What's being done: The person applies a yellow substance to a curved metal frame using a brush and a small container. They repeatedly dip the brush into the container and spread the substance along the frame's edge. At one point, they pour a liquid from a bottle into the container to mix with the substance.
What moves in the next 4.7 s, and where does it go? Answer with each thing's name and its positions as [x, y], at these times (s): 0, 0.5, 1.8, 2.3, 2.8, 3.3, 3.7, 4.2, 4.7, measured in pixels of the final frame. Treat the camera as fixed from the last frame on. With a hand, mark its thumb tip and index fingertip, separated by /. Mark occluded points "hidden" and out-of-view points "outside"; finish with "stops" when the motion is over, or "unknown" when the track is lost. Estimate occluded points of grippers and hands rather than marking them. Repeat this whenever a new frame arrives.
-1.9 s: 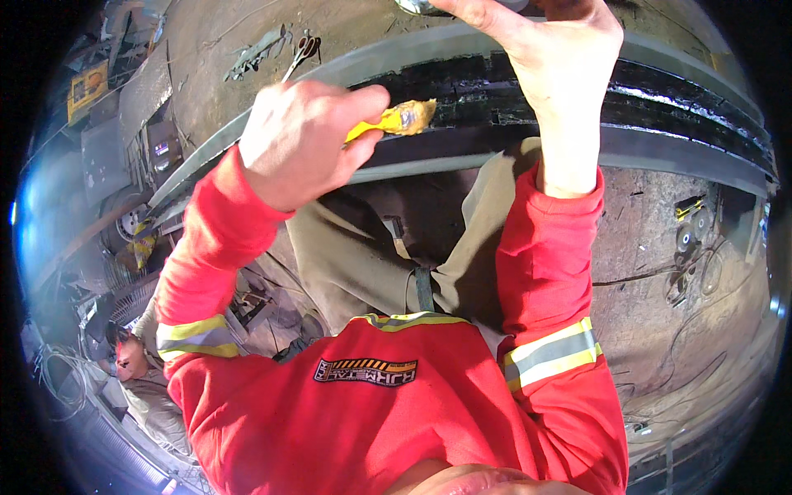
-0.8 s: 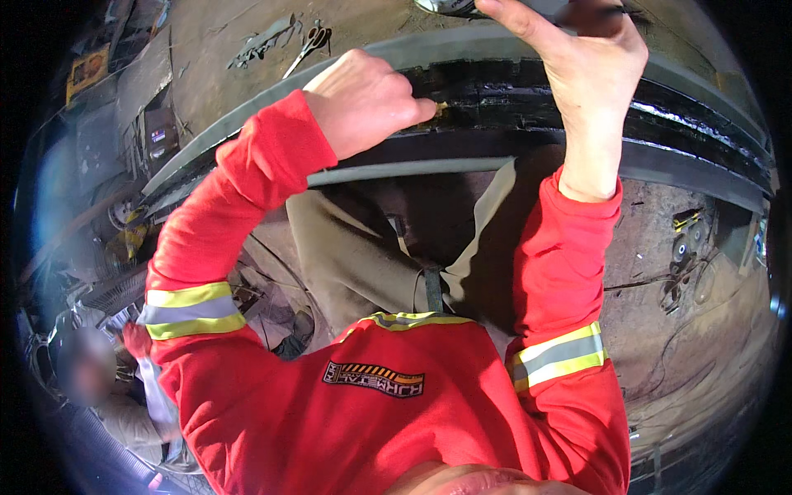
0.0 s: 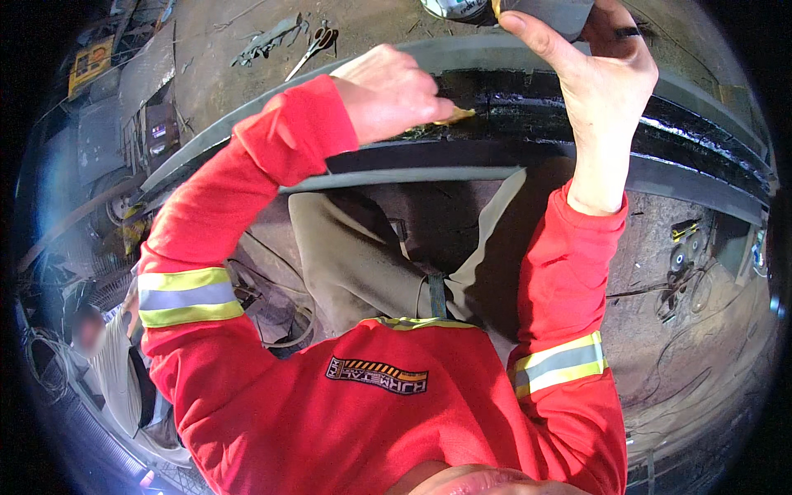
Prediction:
yellow-handled paintbrush: [450, 116] [388, 121] [238, 150] [150, 211] [201, 243] [225, 270] [228, 297] [223, 321] [241, 277]
small dark container coated in yellow paste: [546, 16] [546, 6] [506, 9] [366, 110] [336, 110] [326, 166] [324, 161] [319, 175] [320, 165]
left hand: [411, 114]/[422, 103] [362, 111]/[364, 92] [227, 155]/[225, 143] [135, 257]/[123, 249] [233, 275]/[210, 273] [242, 298]/[225, 300] [260, 327]/[249, 335] [238, 339]/[226, 341] [242, 281]/[234, 280]
right hand: [510, 15]/outside [504, 14]/outside [486, 57]/outside [376, 135]/[341, 53] [334, 147]/[313, 75] [328, 177]/[279, 129] [318, 190]/[284, 118] [328, 189]/[269, 148] [331, 180]/[279, 143]

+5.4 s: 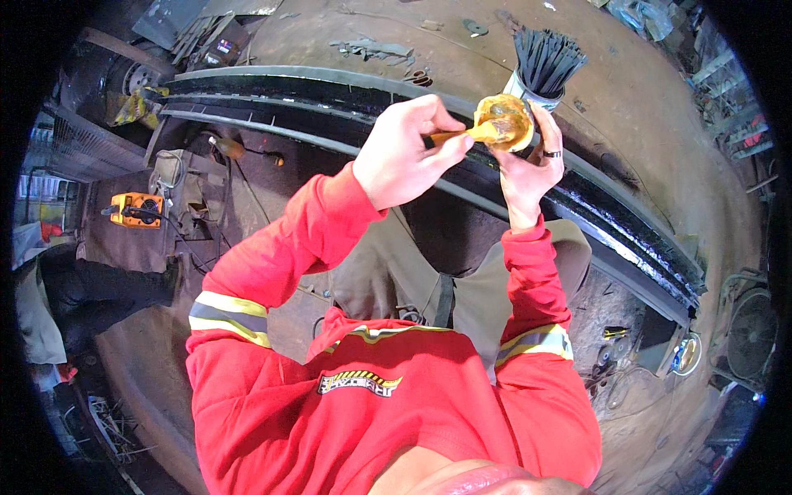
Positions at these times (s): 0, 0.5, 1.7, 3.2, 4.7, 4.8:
yellow-handled paintbrush: [476, 132] [452, 137] [328, 98] [366, 105] [356, 143] [358, 153]
small dark container coated in yellow paste: [506, 125] [492, 121] [530, 112] [538, 118] [534, 113] [535, 112]
left hand: [471, 142]/[455, 139] [417, 154]/[412, 151] [305, 103]/[309, 96] [351, 95]/[360, 90] [338, 155]/[335, 148] [339, 157]/[335, 150]
right hand: [490, 135]/[533, 107] [480, 134]/[516, 105] [508, 123]/[543, 108] stops

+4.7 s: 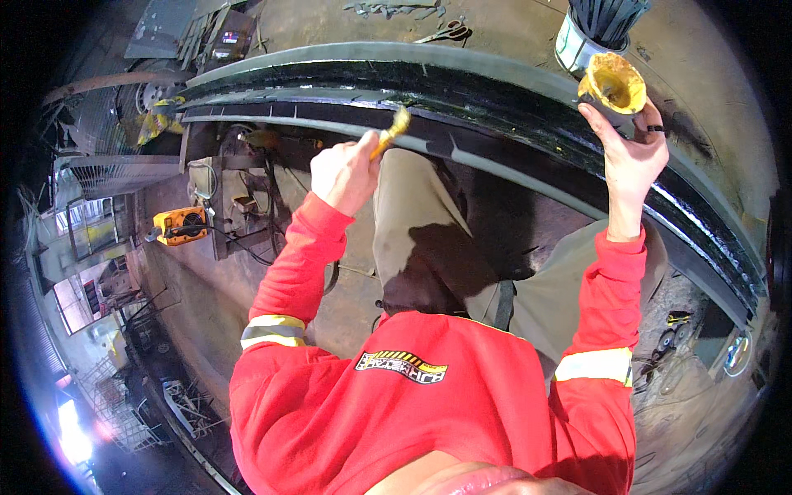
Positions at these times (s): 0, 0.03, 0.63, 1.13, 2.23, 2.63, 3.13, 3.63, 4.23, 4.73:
yellow-handled paintbrush: [390, 134] [394, 146] [370, 85] [380, 108] [423, 138] [391, 132] [443, 136] [477, 153] [569, 198] [568, 184]
small dark container coated in yellow paste: [613, 89] [614, 88] [610, 85] [618, 84] [616, 81] [618, 81] [631, 84] [639, 89] [669, 110] [675, 121]
left hand: [371, 151]/[365, 144] [373, 153]/[366, 147] [356, 92]/[355, 82] [363, 120]/[359, 108] [414, 160]/[404, 158] [398, 154]/[387, 155] [439, 161]/[430, 159] [467, 169]/[457, 166] [549, 213]/[541, 209] [552, 206]/[543, 200]
right hand: [588, 106]/[623, 85] [589, 105]/[622, 85] [588, 102]/[623, 84] [592, 103]/[628, 82] [592, 100]/[625, 79] [594, 101]/[628, 77] [604, 101]/[635, 80] [613, 101]/[644, 81] [650, 106]/[678, 92] [658, 111]/[683, 100]

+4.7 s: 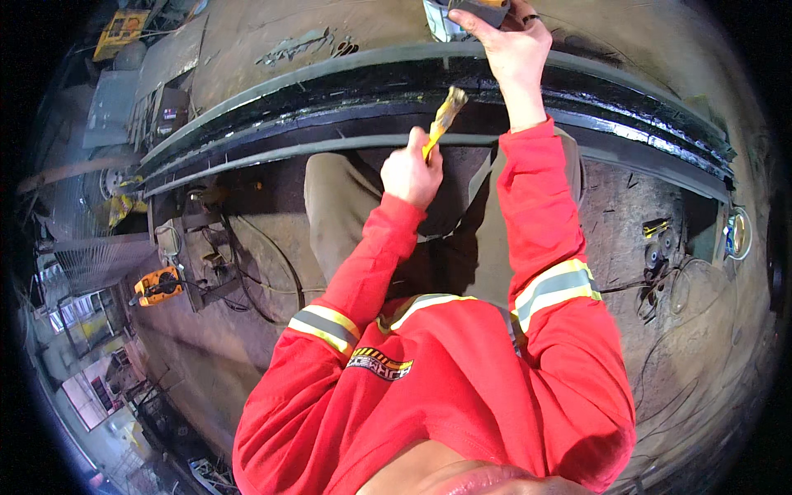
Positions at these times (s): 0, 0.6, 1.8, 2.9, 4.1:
yellow-handled paintbrush: [441, 123] [375, 86] [307, 98] [269, 126] [289, 143]
small dark container coated in yellow paste: [483, 10] [484, 4] [484, 11] [474, 11] [452, 144]
left hand: [434, 148]/[423, 146] [366, 97]/[361, 90] [288, 100]/[290, 91] [252, 137]/[254, 129] [308, 183]/[305, 152]
right hand: [455, 11]/outside [462, 12]/outside [459, 31]/[487, 5] [451, 36]/[480, 8] [435, 166]/[452, 138]

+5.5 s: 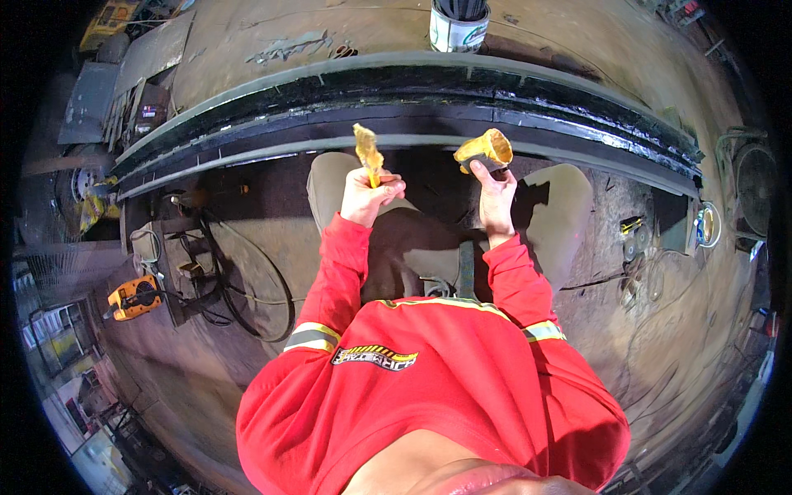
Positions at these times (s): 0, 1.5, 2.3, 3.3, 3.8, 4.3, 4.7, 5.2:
yellow-handled paintbrush: [369, 157] [394, 136] [369, 133] [361, 90] [367, 109] [349, 110] [194, 225] [237, 274]
small dark container coated in yellow paste: [485, 152] [525, 144] [526, 146] [543, 106] [521, 117] [420, 145] [387, 178] [340, 187]
long metal frame with black strips: [408, 105] [408, 105] [432, 102] [429, 104] [412, 107] stops
left hand: [394, 182]/[388, 183] [420, 137]/[419, 147] [390, 126]/[406, 147] [384, 88]/[394, 113] [391, 111]/[394, 135] [352, 159]/[322, 132] [224, 255]/[197, 255] [254, 289]/[240, 293]
right hand: [471, 164]/[482, 150] [490, 151]/[493, 141] [510, 155]/[509, 145] [523, 126]/[518, 110] [474, 142]/[501, 105] [415, 170]/[424, 147] [386, 199]/[389, 174] [349, 197]/[352, 181]

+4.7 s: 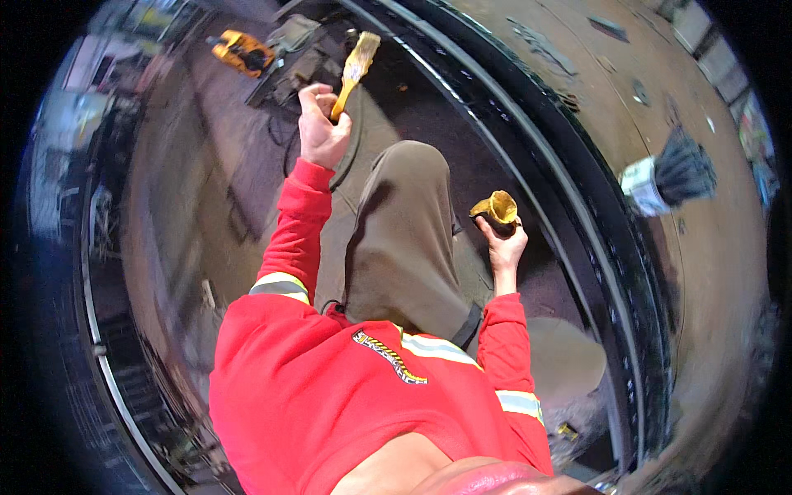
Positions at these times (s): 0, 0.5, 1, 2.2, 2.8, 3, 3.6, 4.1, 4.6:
yellow-handled paintbrush: [353, 75] [333, 133] [354, 107] [349, 98] [309, 124] [254, 117] [250, 103] stops
small dark container coated in yellow paste: [497, 212] [462, 173] [446, 135] stops
left hand: [346, 116]/[329, 94] [331, 155]/[319, 145] [355, 121]/[344, 117] [356, 112]/[344, 110] [316, 136]/[305, 136] [268, 127]/[257, 127] [258, 107]/[239, 110] [272, 96]/[290, 80] [327, 94]/[330, 96]
right hand: [478, 219]/[499, 208] [458, 184]/[471, 178] [455, 157]/[472, 150] [455, 163]/[476, 159] [462, 173]/[486, 165] [461, 176]/[484, 166] [457, 176]/[473, 168] [438, 168]/[450, 163] [430, 159]/[437, 155]

